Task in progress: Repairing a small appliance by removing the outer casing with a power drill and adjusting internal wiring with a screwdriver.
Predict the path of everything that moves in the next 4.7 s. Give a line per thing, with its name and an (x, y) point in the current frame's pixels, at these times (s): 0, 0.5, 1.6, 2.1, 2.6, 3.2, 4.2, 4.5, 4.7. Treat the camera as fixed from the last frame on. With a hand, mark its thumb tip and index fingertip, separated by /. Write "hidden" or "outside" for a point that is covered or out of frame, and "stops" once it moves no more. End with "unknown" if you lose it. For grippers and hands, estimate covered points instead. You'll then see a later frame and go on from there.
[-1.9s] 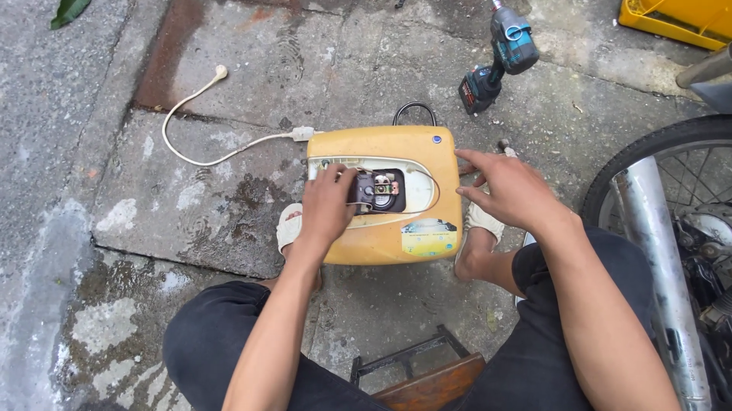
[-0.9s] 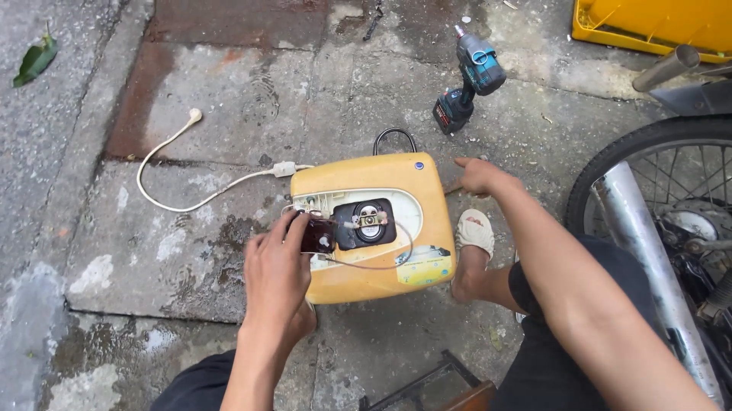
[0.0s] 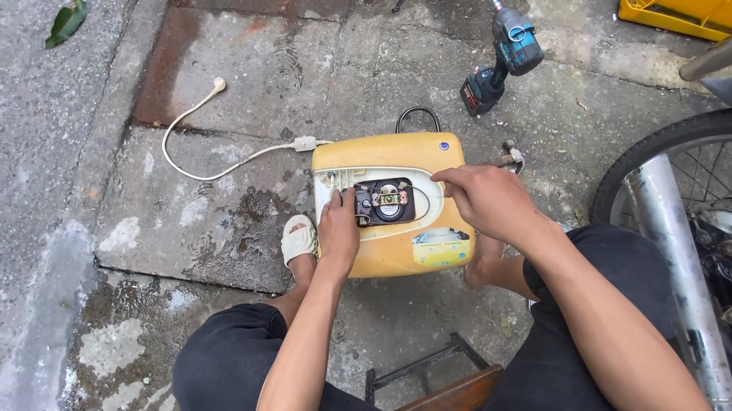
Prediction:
left hand: (351, 221)/(350, 191) (346, 214)/(350, 190) (351, 233)/(351, 208) (336, 220)/(333, 197) (343, 205)/(342, 184) stops
right hand: (459, 184)/(436, 180) (458, 184)/(441, 179) (463, 185)/(454, 182) (450, 191)/(441, 181) (432, 193)/(425, 184) (430, 195)/(425, 186) (431, 187)/(425, 183) (436, 189)/(430, 182) (436, 192)/(430, 184)

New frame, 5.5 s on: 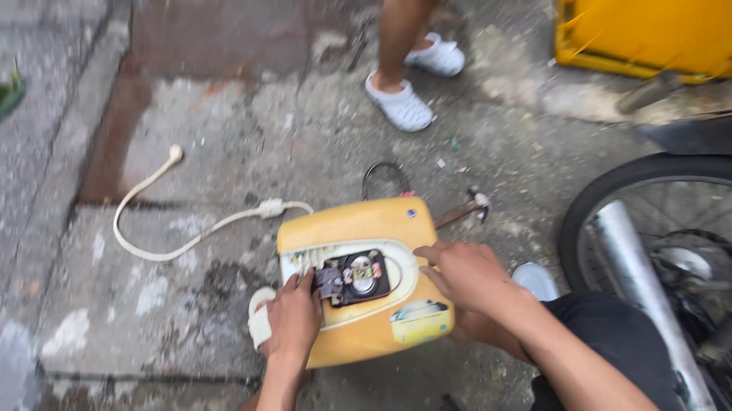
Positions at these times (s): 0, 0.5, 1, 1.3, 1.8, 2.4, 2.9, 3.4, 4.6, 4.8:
dark thermostat module with wires: (328, 282) (331, 297) (333, 297) (333, 297) (332, 288) (327, 280) stops
left hand: (316, 292)/(310, 268) (348, 317)/(333, 279) (343, 316)/(333, 285) (342, 314)/(333, 282) (344, 312)/(337, 285) (347, 327)/(343, 302) (363, 325)/(358, 300) (341, 348)/(336, 322) (343, 361)/(328, 326) (347, 359)/(326, 325)
right hand: (425, 269)/(415, 254) (475, 291)/(460, 271) (480, 293)/(464, 274) (476, 283)/(461, 268) (678, 347)/(669, 336) (576, 346)/(567, 340) (556, 368)/(556, 362) (542, 349)/(537, 344) (530, 344)/(533, 342) (531, 344)/(532, 341)

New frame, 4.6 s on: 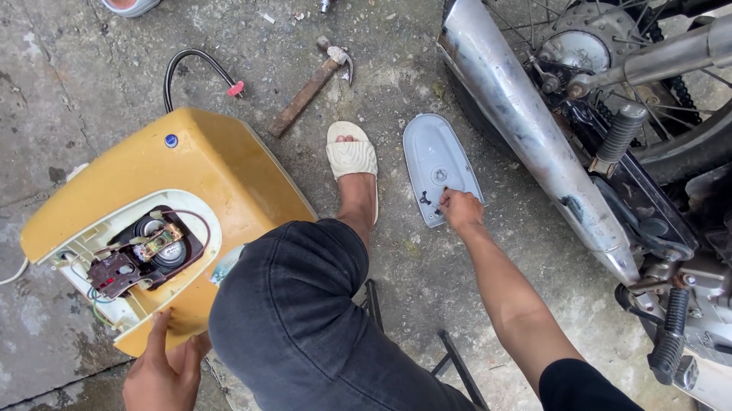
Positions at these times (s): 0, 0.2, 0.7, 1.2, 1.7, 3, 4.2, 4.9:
left hand: (193, 341)/(165, 312) (196, 338)/(161, 312) (206, 337)/(172, 306) (187, 367)/(165, 337) (188, 373)/(173, 343) outside unknown
right hand: (438, 209)/(441, 205) (440, 208)/(441, 204) (458, 198)/(459, 193) (456, 202)/(453, 203) (449, 205)/(446, 203) outside/(20, 393) unknown

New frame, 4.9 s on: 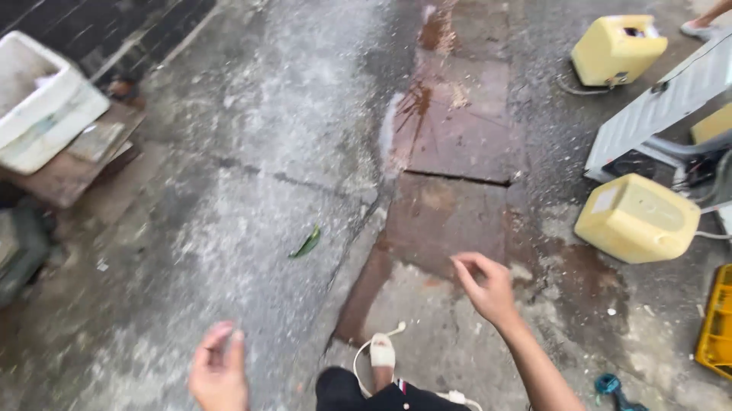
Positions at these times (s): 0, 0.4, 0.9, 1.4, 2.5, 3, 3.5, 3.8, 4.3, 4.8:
left hand: (234, 334)/(222, 330) (239, 90)/(228, 87) outside outside outside outside outside outside outside outside
right hand: (457, 261)/(453, 260) (419, 92)/(417, 104) outside outside outside outside outside outside outside outside

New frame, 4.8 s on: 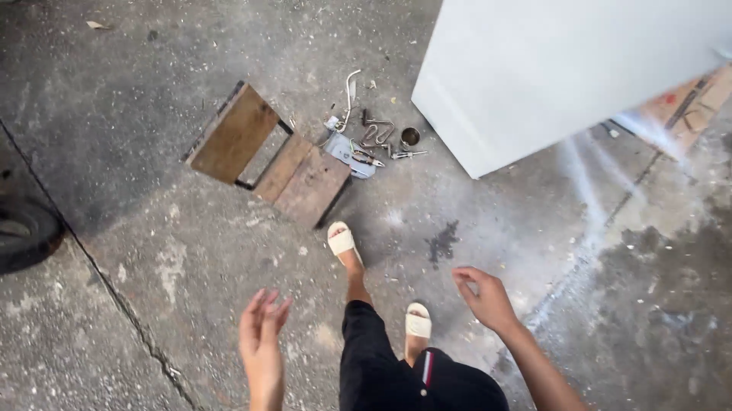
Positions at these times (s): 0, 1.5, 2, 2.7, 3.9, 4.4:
orange and blue screwdriver: (358, 174) (350, 128) (366, 103) outside outside outside
left hand: (265, 305)/(261, 287) (325, 190)/(299, 168) (357, 126)/(362, 129) outside outside outside
right hand: (454, 275)/(453, 264) (379, 170)/(376, 170) (402, 193)/(400, 191) outside outside outside

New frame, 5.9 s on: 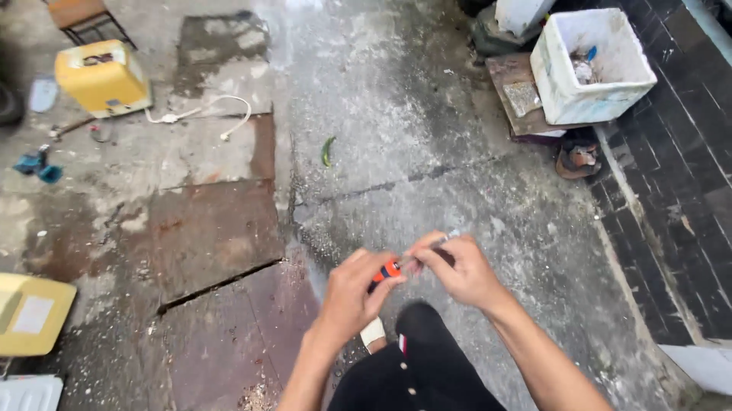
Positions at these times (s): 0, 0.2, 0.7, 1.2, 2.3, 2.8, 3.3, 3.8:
orange and blue screwdriver: (397, 267) (365, 154) (192, 35) outside outside outside outside (66, 17)
left hand: (402, 276)/(392, 257) (371, 162)/(365, 161) (188, 29)/(192, 35) outside outside outside (85, 4)/(85, 6) (90, 13)/(91, 16)
right hand: (418, 245)/(407, 254) (380, 137)/(374, 148) (232, 31)/(220, 26) outside outside outside outside/(37, 2) (55, 19)/(57, 25)

